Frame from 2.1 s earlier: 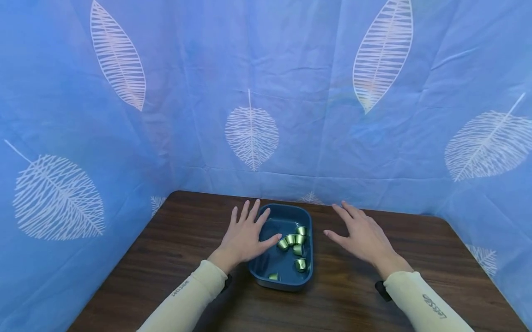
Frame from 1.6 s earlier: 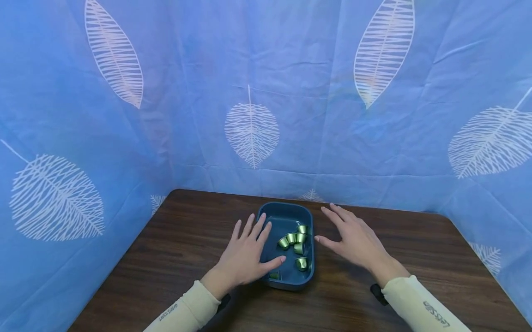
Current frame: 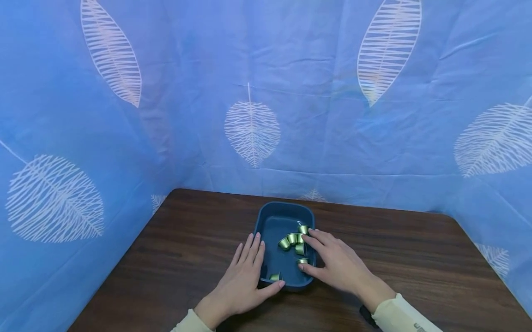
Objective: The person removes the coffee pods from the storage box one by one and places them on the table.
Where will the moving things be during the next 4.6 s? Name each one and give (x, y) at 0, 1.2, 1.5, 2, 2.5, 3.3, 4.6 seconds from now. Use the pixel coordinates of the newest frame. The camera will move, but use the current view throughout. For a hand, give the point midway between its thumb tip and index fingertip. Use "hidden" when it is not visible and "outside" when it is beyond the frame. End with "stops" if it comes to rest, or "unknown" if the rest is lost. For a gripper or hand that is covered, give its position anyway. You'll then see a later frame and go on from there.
right hand: (308, 252) (305, 261) (305, 262) (304, 261) (305, 261) (307, 260) (302, 261)

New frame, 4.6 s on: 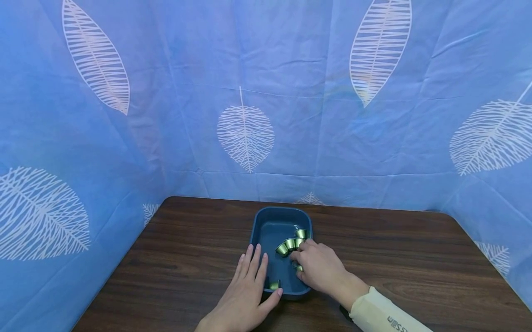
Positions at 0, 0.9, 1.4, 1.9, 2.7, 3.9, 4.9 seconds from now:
green metallic coffee pod with silver lid: (299, 268) hidden hidden (298, 271) hidden hidden (335, 239)
right hand: (301, 268) (298, 268) (300, 269) (300, 266) (302, 269) (298, 259) (340, 243)

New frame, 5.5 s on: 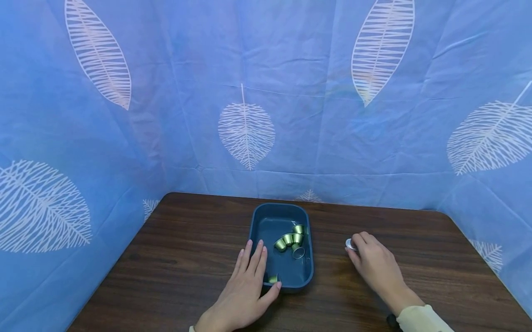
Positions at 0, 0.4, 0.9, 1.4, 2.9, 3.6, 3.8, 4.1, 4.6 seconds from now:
green metallic coffee pod with silver lid: (351, 244) (360, 248) (365, 247) (365, 247) (362, 247) (366, 247) stops
right hand: (355, 248) (365, 253) (370, 253) (369, 252) (367, 247) (371, 249) (370, 250) (365, 244) (353, 241)

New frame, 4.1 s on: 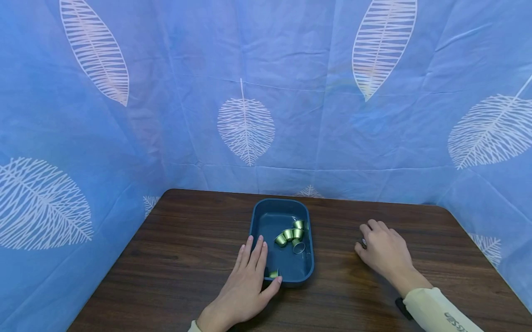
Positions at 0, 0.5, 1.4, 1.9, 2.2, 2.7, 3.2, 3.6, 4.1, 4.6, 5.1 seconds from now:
right hand: (365, 239) (353, 237) (330, 231) (312, 237) (306, 246) (302, 254) (300, 260) (302, 264) stops

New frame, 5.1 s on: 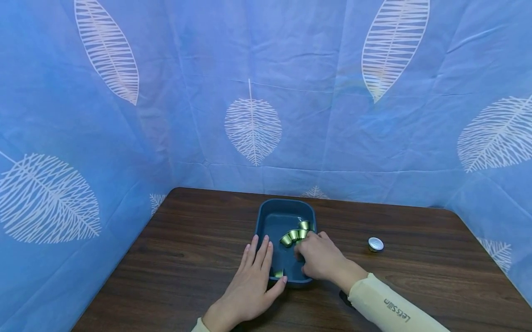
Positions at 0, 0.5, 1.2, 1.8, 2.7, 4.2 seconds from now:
green metallic coffee pod with silver lid: hidden hidden hidden hidden (300, 260) (333, 235)
right hand: (307, 266) (303, 254) (306, 259) (304, 261) (303, 259) (339, 230)

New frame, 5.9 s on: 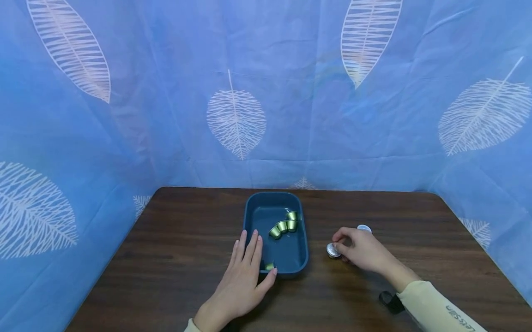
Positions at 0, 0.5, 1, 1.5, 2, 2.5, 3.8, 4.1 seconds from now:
green metallic coffee pod with silver lid: (334, 250) (335, 249) (338, 238) (340, 232) stops
right hand: (339, 246) (338, 254) (343, 245) (346, 236) (347, 230) (364, 222) (278, 239) (277, 241)

